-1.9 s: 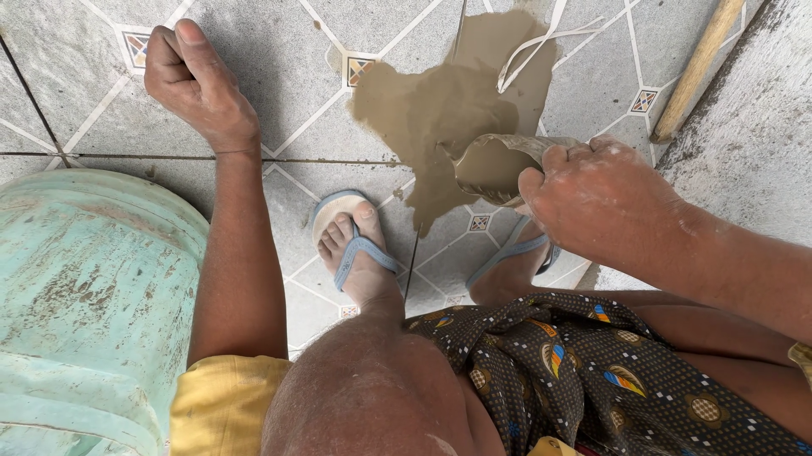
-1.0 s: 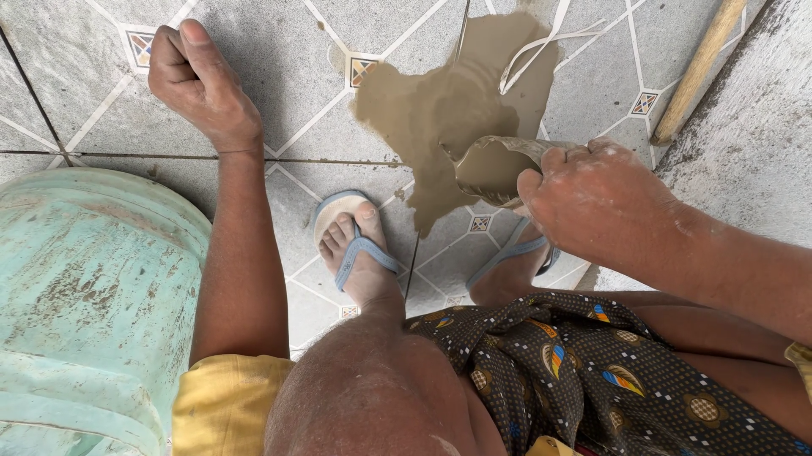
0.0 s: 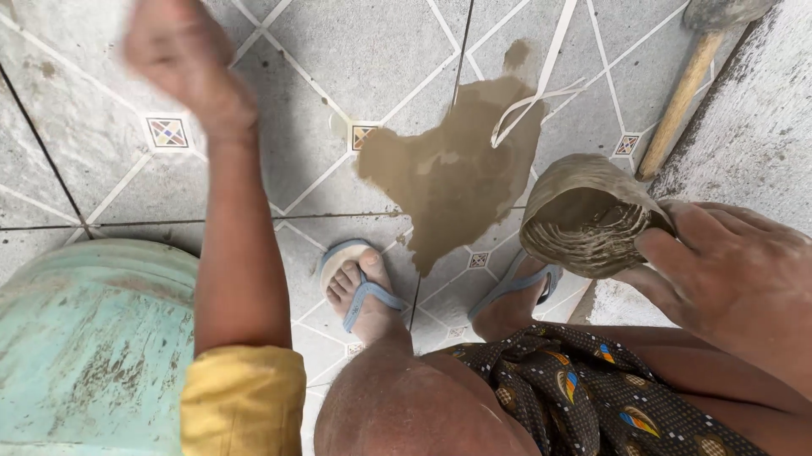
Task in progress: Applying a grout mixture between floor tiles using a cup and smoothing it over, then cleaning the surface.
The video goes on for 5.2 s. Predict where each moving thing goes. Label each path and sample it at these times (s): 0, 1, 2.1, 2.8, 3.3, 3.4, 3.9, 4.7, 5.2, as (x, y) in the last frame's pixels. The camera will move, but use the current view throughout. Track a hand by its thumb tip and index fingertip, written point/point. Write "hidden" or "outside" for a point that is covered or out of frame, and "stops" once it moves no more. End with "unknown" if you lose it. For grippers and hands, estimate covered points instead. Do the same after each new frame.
grout-coated plastic cup: (589, 218) (590, 199) (577, 203) (585, 204) (689, 119) (723, 140) outside outside outside
left hand: (185, 8)/(198, 62) outside/(245, 43) outside/(199, 38) outside/(250, 52) (362, 283)/(351, 292) (346, 345)/(338, 353) outside outside outside
right hand: (621, 273)/(655, 251) (629, 266)/(665, 236) (613, 256)/(635, 214) (625, 254)/(649, 203) (703, 212)/(776, 164) (742, 233)/outside outside outside outside

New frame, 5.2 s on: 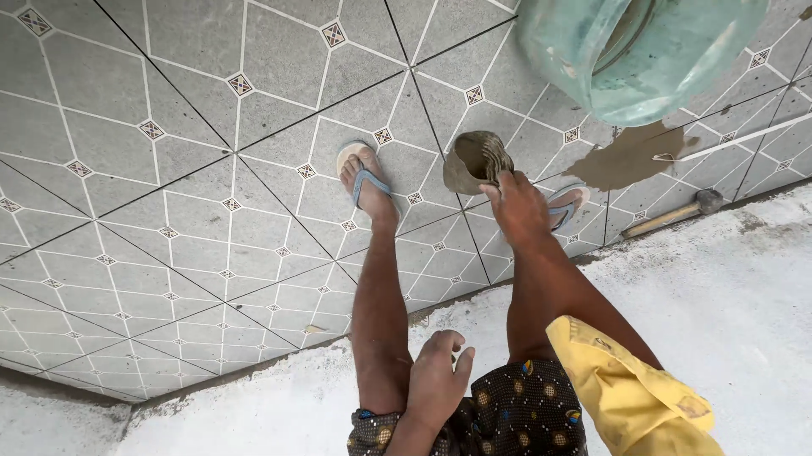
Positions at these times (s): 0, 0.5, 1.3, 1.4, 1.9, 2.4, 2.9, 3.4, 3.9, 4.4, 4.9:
grout-coated plastic cup: (478, 162) (441, 122) (431, 113) (432, 114) (430, 114) (432, 115) (434, 118) (434, 119) (432, 118) (432, 116) (450, 125)
right hand: (484, 186)/(502, 179) (442, 132)/(464, 126) (431, 119)/(452, 116) (433, 119)/(454, 115) (431, 117)/(453, 113) (433, 117)/(455, 114) (434, 118)/(457, 113) (434, 118)/(457, 115) (432, 118)/(454, 117) (433, 116)/(455, 114) (452, 157)/(471, 143)

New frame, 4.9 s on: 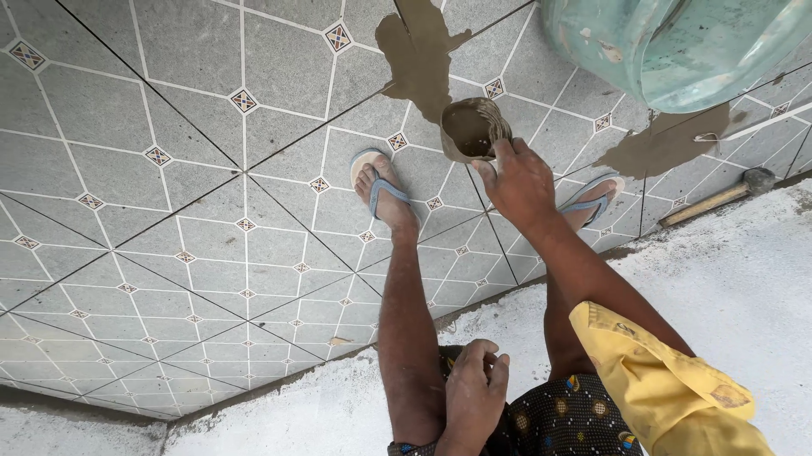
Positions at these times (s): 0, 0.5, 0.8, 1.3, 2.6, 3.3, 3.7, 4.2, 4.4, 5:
grout-coated plastic cup: (473, 130) (584, 178) (697, 187) outside hidden outside outside outside outside hidden
rubber mallet with wooden handle: (723, 196) (723, 196) (723, 196) (723, 196) (702, 200) (793, 127) (772, 115) outside outside hidden
flat white cable: (761, 124) (761, 124) (761, 124) (761, 124) (761, 124) outside (796, 87) outside outside hidden
left hand: (504, 361)/(494, 354) (515, 349)/(504, 345) (519, 335)/(507, 335) (637, 286)/(624, 288) unknown
right hand: (479, 165)/(498, 148) (579, 211)/(597, 195) (675, 227)/(690, 217) (765, 266)/(762, 259) (674, 200)/(677, 205) (767, 118)/(761, 126) (740, 108)/(743, 121) outside outside unknown

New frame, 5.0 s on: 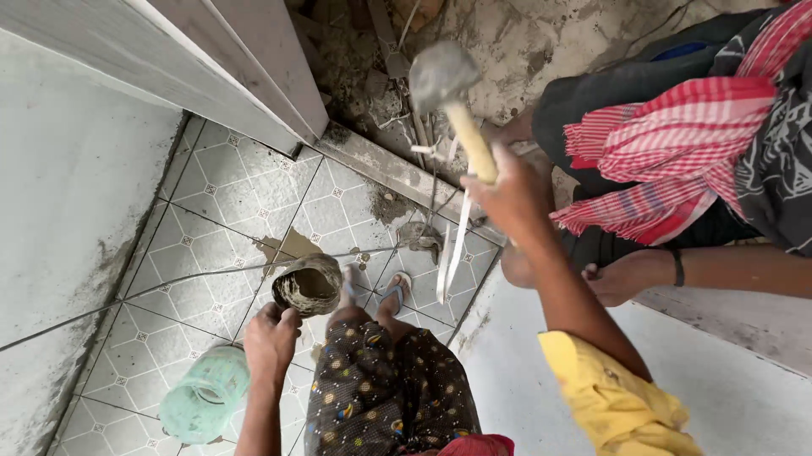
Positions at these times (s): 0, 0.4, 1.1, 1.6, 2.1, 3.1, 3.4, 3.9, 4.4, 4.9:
grout-coated plastic cup: (307, 285) (356, 145) outside hidden hidden outside outside outside stops
rubber mallet with wooden handle: (462, 117) outside (595, 18) (639, 39) (673, 55) (704, 7) (675, 30) (638, 4) outside outside
flat white cable: (454, 241) outside hidden hidden hidden hidden hidden hidden hidden hidden
left hand: (290, 311)/(293, 321) (334, 165)/(334, 178) outside outside unknown
right hand: (462, 181)/(477, 155) outside (557, 48)/(552, 57) (577, 80)/(576, 81) (628, 82)/(623, 98) (662, 35)/(647, 69) (642, 51)/(632, 78) (612, 27)/(608, 34) (556, 43)/(555, 50) outside

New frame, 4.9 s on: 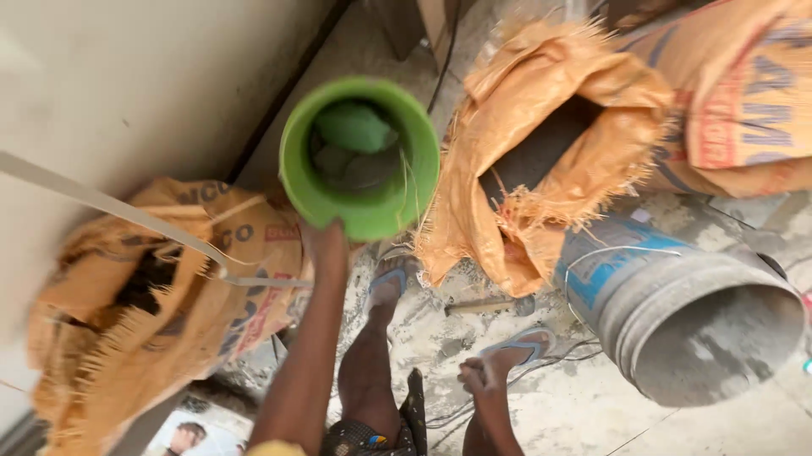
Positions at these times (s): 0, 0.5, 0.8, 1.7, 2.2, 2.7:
bright green bucket: (360, 158) (408, 380) (460, 422) (503, 393) (550, 448) (509, 380)
green sponge: (354, 128) (373, 288) (442, 355) (573, 337) (563, 327) (563, 327)
dirty gray sponge: (365, 171) hidden hidden hidden hidden (455, 372)
left hand: (335, 215)/(321, 204) (329, 410)/(305, 370) (371, 436)/(359, 396) (417, 410)/(413, 377) (447, 436)/(446, 402) (425, 384)/(425, 355)
right hand: (467, 367)/(468, 359) (402, 325)/(403, 290) (457, 413)/(483, 359) (548, 371)/(579, 367) (406, 357)/(407, 347) (504, 431)/(515, 411)

